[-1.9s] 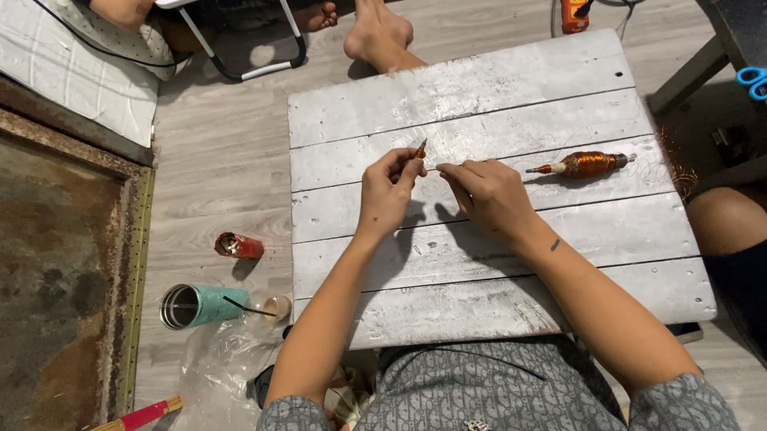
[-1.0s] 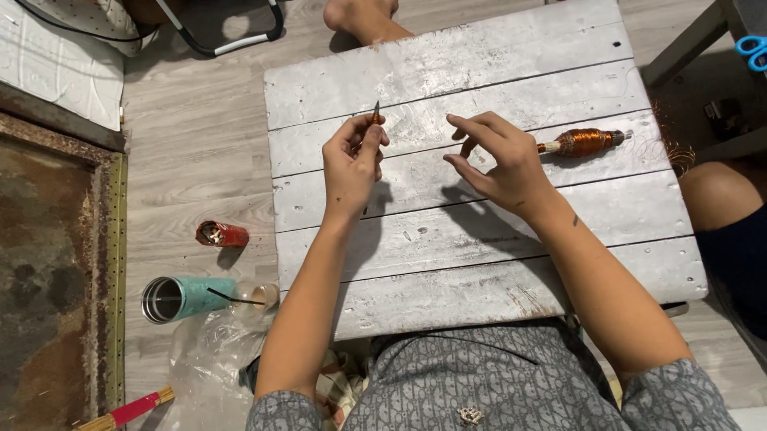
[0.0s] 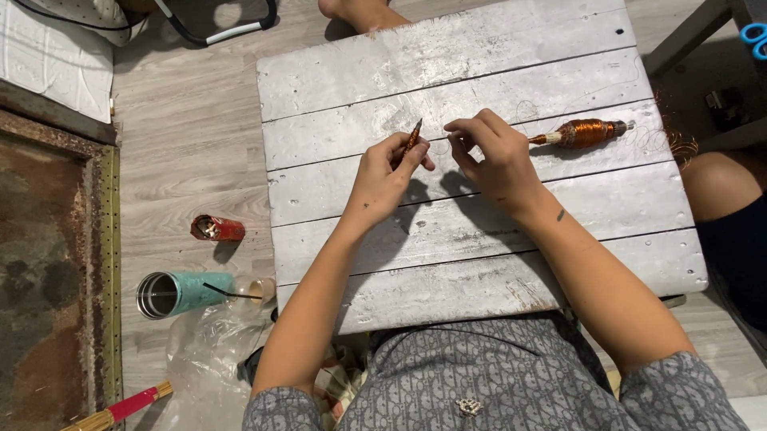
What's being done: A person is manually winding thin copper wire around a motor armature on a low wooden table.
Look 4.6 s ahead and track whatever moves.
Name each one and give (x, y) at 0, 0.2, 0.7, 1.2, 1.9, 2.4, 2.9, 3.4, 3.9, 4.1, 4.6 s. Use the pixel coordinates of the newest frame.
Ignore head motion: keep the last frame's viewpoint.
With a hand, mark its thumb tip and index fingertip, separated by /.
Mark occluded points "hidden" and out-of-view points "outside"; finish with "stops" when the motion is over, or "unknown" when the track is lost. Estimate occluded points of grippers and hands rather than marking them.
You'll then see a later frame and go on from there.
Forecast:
slim metal rod wound with copper wire: (407, 146) (403, 151) (401, 158) (410, 167) (408, 167) (404, 164) (423, 184) (396, 165) (380, 161) (380, 152) (401, 143)
left hand: (423, 146)/(428, 149) (438, 162)/(429, 161) (423, 164)/(427, 163) (431, 173)/(437, 168) (428, 172)/(432, 173) (432, 169)/(434, 171) (428, 190)/(440, 175) (410, 164)/(415, 156) (403, 162)/(403, 164) (385, 140)/(400, 155) (397, 151)/(410, 156)
right hand: (456, 129)/(448, 127) (452, 135)/(442, 130) (451, 141)/(435, 128) (451, 139)/(437, 129) (447, 144)/(435, 134) (445, 150)/(436, 140) (445, 151)/(434, 142) (437, 175)/(424, 154) (424, 162)/(414, 152) (432, 154)/(417, 153) (415, 153)/(408, 99)

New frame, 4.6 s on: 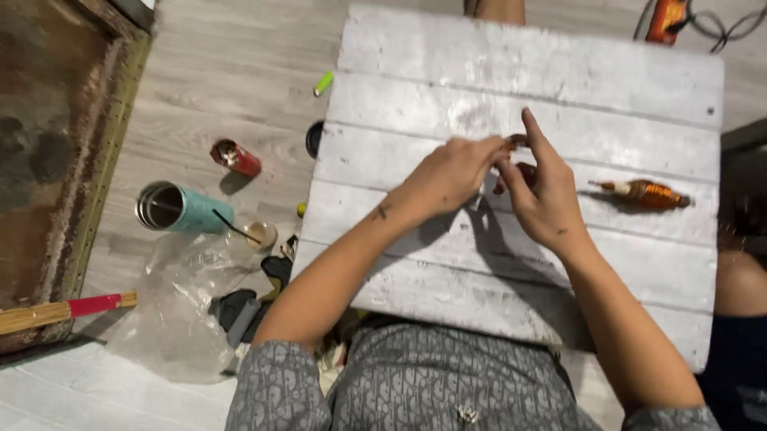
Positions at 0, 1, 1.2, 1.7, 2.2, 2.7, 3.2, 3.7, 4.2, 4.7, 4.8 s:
slim metal rod wound with copper wire: (501, 148) (481, 177) (480, 149) (488, 165) (480, 157) (480, 143) (473, 128) (484, 144) (486, 153) (472, 156) (479, 141)
left hand: (498, 155)/(501, 163) (479, 178)/(471, 180) (485, 157)/(475, 158) (506, 179)/(502, 175) (483, 170)/(479, 168) (504, 141)/(499, 152) (499, 124)/(497, 131) (509, 142)/(507, 146) (505, 158)/(508, 160) (494, 158)/(492, 147) (498, 162)/(496, 151)
right hand: (508, 163)/(531, 107) (512, 169)/(509, 178) (505, 167)/(502, 173) (514, 175)/(507, 181) (509, 176)/(505, 176) (510, 161)/(514, 140) (543, 151)/(544, 141) (537, 150)/(542, 133) (549, 151)/(538, 148) (541, 151)/(540, 144) (540, 148)/(537, 143)

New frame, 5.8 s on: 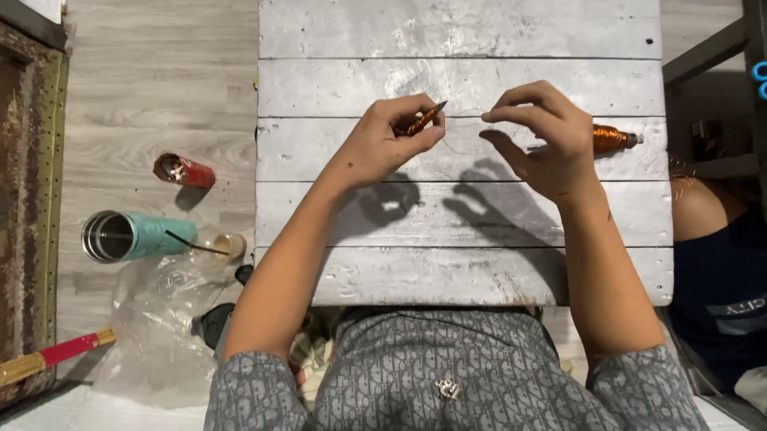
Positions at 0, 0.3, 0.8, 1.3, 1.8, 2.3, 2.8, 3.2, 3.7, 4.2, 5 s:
slim metal rod wound with copper wire: (419, 123) (422, 128) (420, 127) (424, 123) (435, 135) (427, 131) (432, 132) (434, 134) (434, 133) (430, 133) (447, 146)
thin copper wire strand: (463, 127) (461, 140) (458, 144) (459, 138) (473, 125) (467, 138) (470, 147) (472, 148) (472, 147) (468, 139) hidden
left hand: (441, 136)/(445, 135) (443, 139)/(444, 138) (440, 139)/(441, 141) (441, 136)/(440, 139) (449, 140)/(450, 134) (446, 141)/(444, 145) (451, 143)/(449, 149) (452, 147)/(449, 154) (451, 148)/(448, 156) (453, 141)/(449, 152) (454, 136)/(453, 128)
right hand: (485, 126)/(482, 125) (483, 126)/(480, 128) (487, 119)/(479, 131) (482, 131)/(480, 143) (488, 135)/(489, 145) (487, 133)/(493, 128) (498, 121)/(495, 134) (502, 117)/(494, 130) (500, 117)/(495, 131) (499, 117)/(491, 125) (486, 155)/(485, 163)

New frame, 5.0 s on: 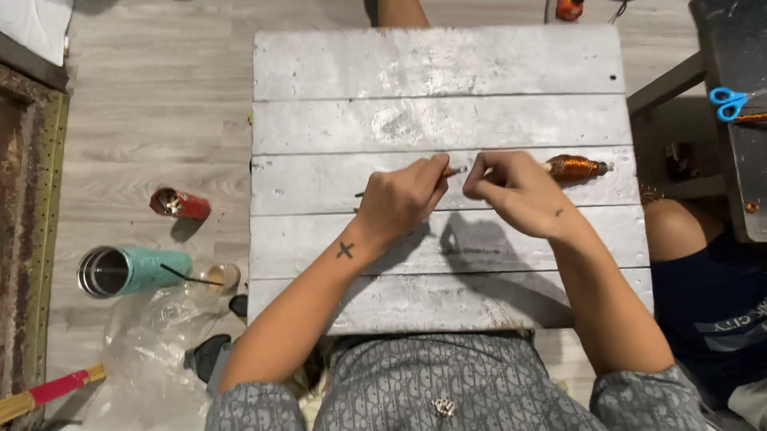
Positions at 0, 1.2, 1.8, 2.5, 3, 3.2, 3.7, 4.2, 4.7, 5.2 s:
slim metal rod wound with copper wire: (439, 176) (421, 156) (429, 155) (429, 160) (430, 157) (433, 158) (402, 151) (351, 141) (275, 140) (381, 150)
thin copper wire strand: hidden (454, 148) (454, 164) (463, 155) (468, 143) (468, 140) (489, 124) (480, 128) (493, 133) (465, 148)
left hand: (445, 167)/(443, 159) (436, 163)/(437, 162) (444, 148)/(444, 147) (443, 156)/(446, 157) (443, 157)/(446, 158) (445, 160)/(449, 161) (420, 156)/(426, 154) (374, 145)/(378, 148) (296, 152)/(296, 158) (401, 157)/(408, 154)
right hand: (475, 185)/(475, 192) (476, 151)/(471, 149) (463, 169)/(468, 174) (480, 161)/(489, 170) (483, 157)/(483, 161) (482, 154)/(483, 157) (510, 137)/(508, 139) (512, 141)/(508, 139) (510, 142)/(509, 137) (486, 148)/(487, 145)

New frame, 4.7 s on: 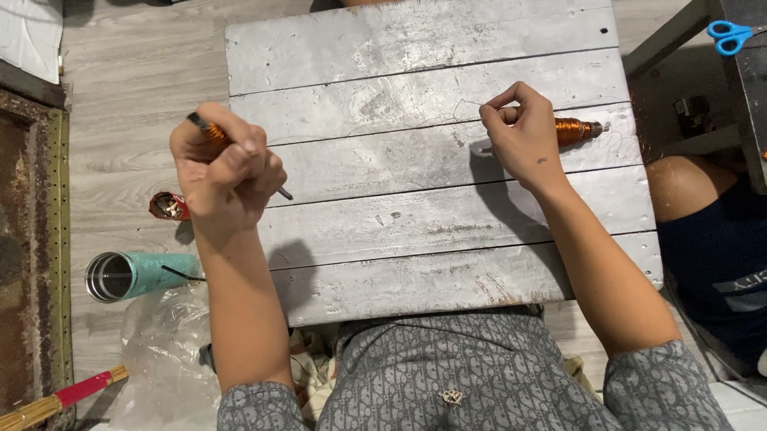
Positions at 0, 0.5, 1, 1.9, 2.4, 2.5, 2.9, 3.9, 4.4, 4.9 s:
slim metal rod wound with copper wire: (221, 138) (335, 136) (399, 265) (310, 108) (356, 127) (358, 128) (368, 167) (371, 152) (386, 171) (363, 135)
thin copper wire strand: (458, 105) (432, 125) (444, 135) (448, 71) hidden hidden hidden hidden hidden hidden
left hand: (244, 148)/(246, 154) (358, 141)/(364, 137) (429, 271)/(447, 268) (336, 106)/(338, 105) (374, 130)/(373, 130) (375, 137)/(372, 135) (386, 168)/(381, 180) (384, 158)/(384, 155) (394, 176)/(390, 173) (375, 140)/(375, 139)
right hand: (487, 113)/(487, 108) (462, 122)/(463, 119) (452, 125)/(453, 124) (466, 99)/(464, 79) (385, 128)/(386, 122) (382, 131)/(388, 129) (406, 144)/(409, 145) (415, 131)/(403, 136) (409, 136)/(406, 141) (401, 147)/(396, 154)

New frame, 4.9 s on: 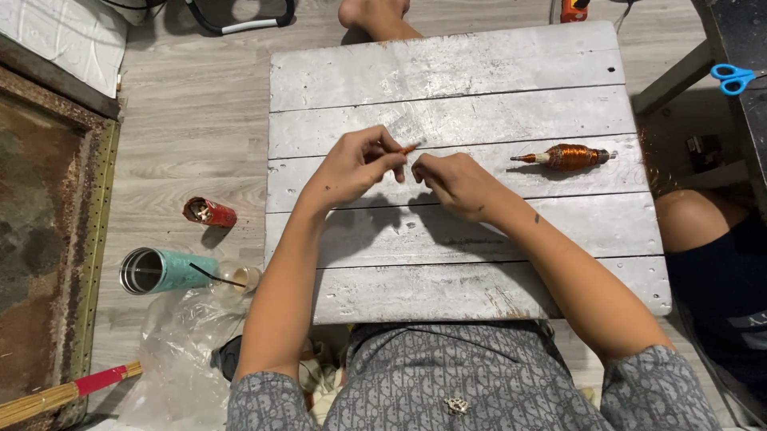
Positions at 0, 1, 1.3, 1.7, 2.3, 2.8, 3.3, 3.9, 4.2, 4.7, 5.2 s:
slim metal rod wound with copper wire: (393, 156) (389, 156) (381, 152) (373, 150) (391, 184) (397, 153) (395, 186) (396, 139) (376, 127) (366, 124) (387, 132)
thin copper wire strand: hidden hidden hidden hidden hidden hidden hidden hidden (428, 107) (418, 129) (423, 147)
left hand: (403, 161)/(403, 159) (395, 162)/(393, 164) (392, 157)/(390, 164) (387, 158)/(384, 157) (400, 192)/(395, 192) (403, 163)/(399, 160) (401, 190)/(396, 200) (415, 142)/(413, 143) (397, 124)/(398, 128) (390, 117)/(389, 116) (413, 132)/(413, 132)
right hand: (425, 169)/(420, 175) (428, 168)/(421, 177) (430, 166)/(421, 171) (422, 181)/(418, 187) (422, 175)/(423, 181) (420, 169)/(417, 177) (415, 172)/(418, 178) (423, 154)/(413, 152) (479, 127)/(451, 114) (440, 136)/(440, 133) (429, 151)/(431, 148)

